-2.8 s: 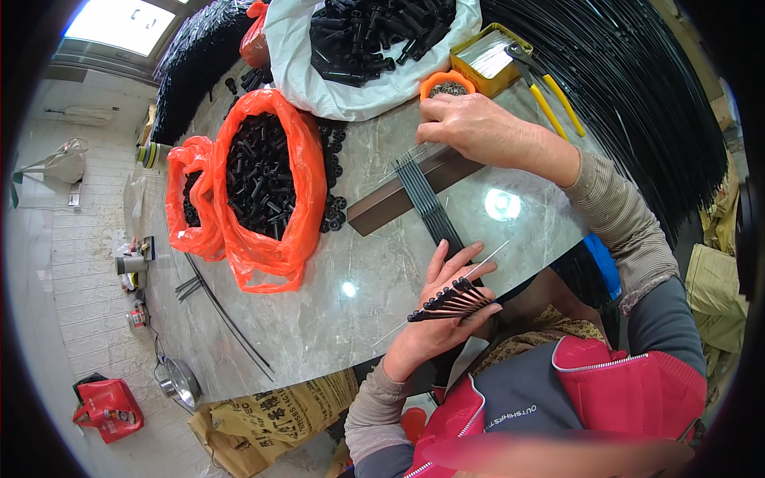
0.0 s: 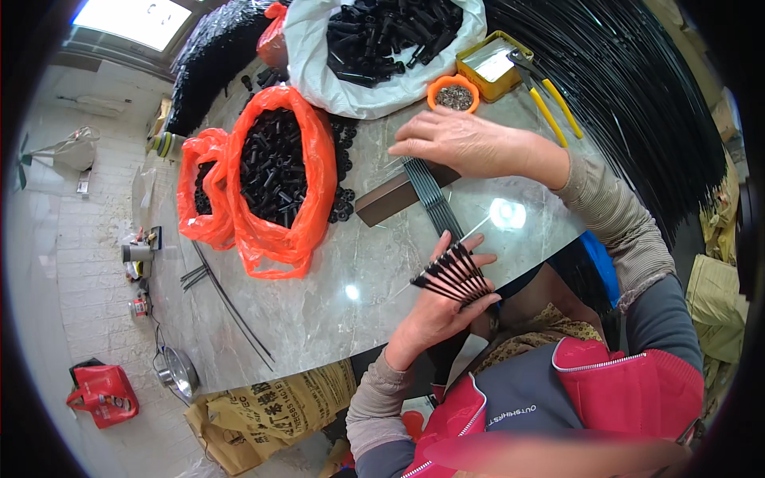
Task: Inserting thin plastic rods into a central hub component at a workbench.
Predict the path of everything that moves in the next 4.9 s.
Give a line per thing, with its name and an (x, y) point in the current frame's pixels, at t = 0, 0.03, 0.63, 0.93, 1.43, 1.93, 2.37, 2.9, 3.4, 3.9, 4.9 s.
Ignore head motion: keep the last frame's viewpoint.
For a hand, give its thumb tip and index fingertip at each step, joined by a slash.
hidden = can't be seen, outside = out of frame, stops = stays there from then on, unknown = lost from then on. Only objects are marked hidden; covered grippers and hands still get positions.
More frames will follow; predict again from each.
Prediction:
bundle of thin black rods: (459, 257) (459, 257) (352, 252) (339, 387) (448, 385) (621, 297) (579, 328) (514, 265) (480, 250) (501, 313) (517, 368)
left hand: (495, 301)/(488, 292) (494, 300)/(488, 292) (509, 427)/(511, 416) outside (393, 415)/(406, 388) (588, 313)/(582, 292) (577, 310)/(575, 308) (522, 327)/(525, 314) (523, 339)/(528, 341) (520, 344)/(526, 341) (463, 345)/(459, 347)
right hand: (434, 149)/(396, 145) (432, 153)/(393, 150) (453, 198)/(421, 212) (517, 324)/(482, 338) (592, 323)/(591, 298) (680, 315)/(688, 285) (624, 351)/(636, 329) (525, 371)/(508, 362) (498, 386)/(466, 390) (564, 357)/(563, 343) (500, 325)/(488, 338)

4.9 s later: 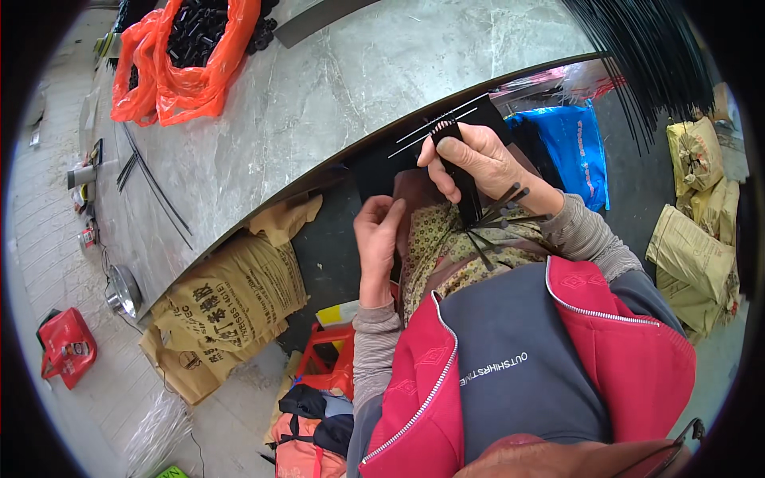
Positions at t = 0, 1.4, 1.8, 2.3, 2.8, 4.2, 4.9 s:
bundle of thin black rods: (469, 209) (466, 199) (469, 200) (471, 201) (460, 192) (457, 211) (459, 217)
thin metal wire: (440, 118) (438, 126) (437, 124) (436, 123) (427, 115) (428, 109) (429, 109)
left hand: (403, 203)/(398, 207) (407, 152)/(401, 138) (410, 150)/(400, 129) (418, 147)/(417, 139) (407, 140)/(402, 134) (213, 22)/(213, 20) (215, 127)/(192, 118)
right hand: (442, 140)/(427, 164) (430, 171)/(415, 182) (435, 168)/(420, 186) (433, 169)/(421, 186) (425, 163)/(415, 179) (440, 141)/(420, 149) (443, 143)/(421, 150)

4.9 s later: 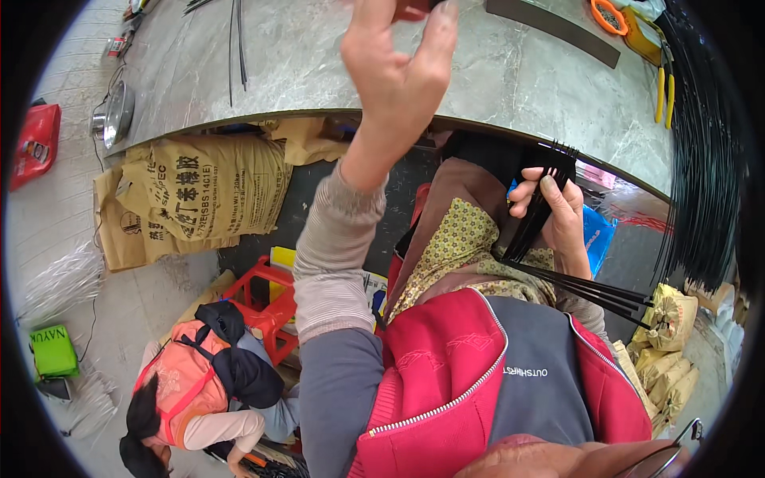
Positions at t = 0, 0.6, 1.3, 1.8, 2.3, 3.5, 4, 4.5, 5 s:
bundle of thin black rods: (521, 241) (518, 241) (532, 250) (535, 251) (537, 251) (545, 252) stops
black plastic hub: hidden (436, 81) (508, 138) (515, 146) (525, 147) (506, 165) (512, 169) (513, 169) (509, 158)
thin metal wire: (557, 147) (553, 151) (549, 163) (550, 166) (551, 163) (556, 163) (553, 161) (555, 158) (560, 159)
left hand: (456, 10)/outside (440, 95)/(435, 75) (506, 147)/(508, 115) (512, 147)/(515, 123) (518, 152)/(525, 136) (531, 168)/(528, 161) (536, 169)/(533, 159) (539, 169)/(535, 155) (508, 162)/(520, 149)
right hand: (549, 178)/(526, 170) (546, 179)/(522, 171) (535, 193)/(509, 193) (537, 196)/(508, 193) (538, 193)/(510, 192) (539, 194)/(526, 188) (539, 191)/(527, 177) (540, 188)/(529, 172) (549, 190)/(534, 177)

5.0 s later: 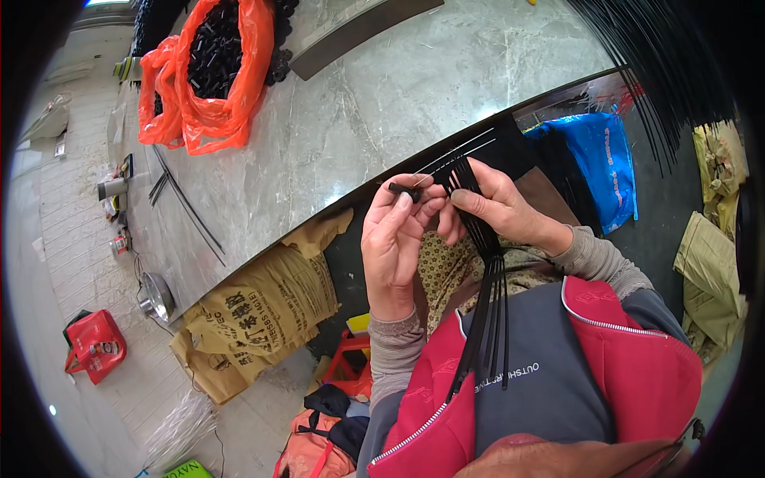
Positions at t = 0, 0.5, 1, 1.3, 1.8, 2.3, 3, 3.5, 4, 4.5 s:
black plastic hub: (405, 192) (406, 183) (409, 174) (411, 174) (413, 174) (404, 175) stops
thin metal wire: (453, 152) (454, 162) (450, 162) (446, 163) (442, 164) (432, 165) (429, 167) (429, 172) stops
left hand: (405, 199)/(411, 175) (401, 187)/(410, 168) (405, 181)/(414, 163) (403, 180)/(413, 165) (405, 180)/(415, 163) (416, 198)/(403, 165) (415, 192)/(401, 167) (413, 200)/(401, 173) (411, 193)/(399, 167) (407, 195)/(393, 169)
right hand: (458, 192)/(442, 188) (457, 204)/(440, 199) (455, 203)/(439, 198) (455, 201)/(436, 194) (452, 202)/(435, 196) (442, 205)/(421, 185) (439, 205)/(429, 199) (437, 211)/(433, 211) (436, 200)/(434, 192) (434, 202)/(432, 193)

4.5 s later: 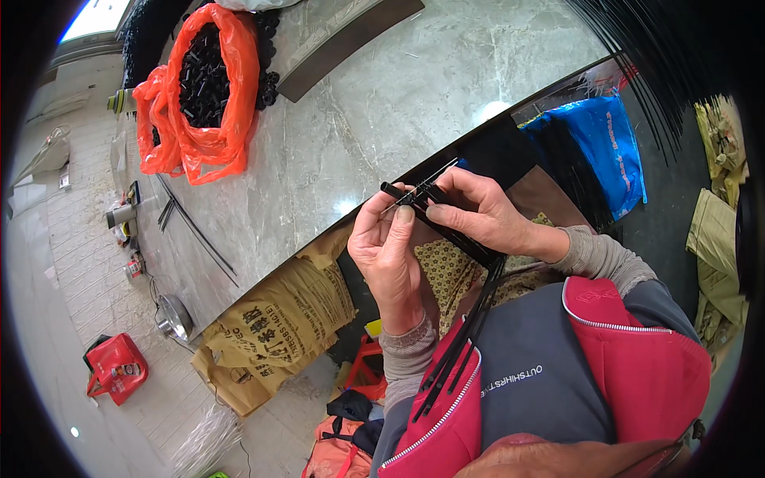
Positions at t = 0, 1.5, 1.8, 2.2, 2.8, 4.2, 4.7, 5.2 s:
bundle of thin black rods: (490, 261) (489, 262) (491, 261) (490, 262) (494, 261) (501, 259) (508, 260) (489, 239)
black plastic hub: (397, 194) (404, 201) (401, 199) (403, 201) (411, 198) (427, 198) (444, 209) (420, 183)
thin metal wire: (422, 185) (427, 185) (427, 188) (427, 192) (432, 185) (442, 184) (456, 197) (445, 173)
left hand: (406, 210)/(390, 185) (410, 216)/(399, 195) (408, 218)/(399, 196) (408, 220)/(396, 196) (417, 216)/(409, 197) (431, 215)/(423, 199) (447, 223)/(433, 175) (414, 202)/(404, 177)
right hand: (434, 214)/(432, 205) (433, 219)/(431, 207) (437, 217)/(432, 209) (438, 222)/(436, 211) (440, 222)/(442, 205) (453, 223)/(457, 206) (471, 231)/(461, 210) (458, 215)/(455, 199)

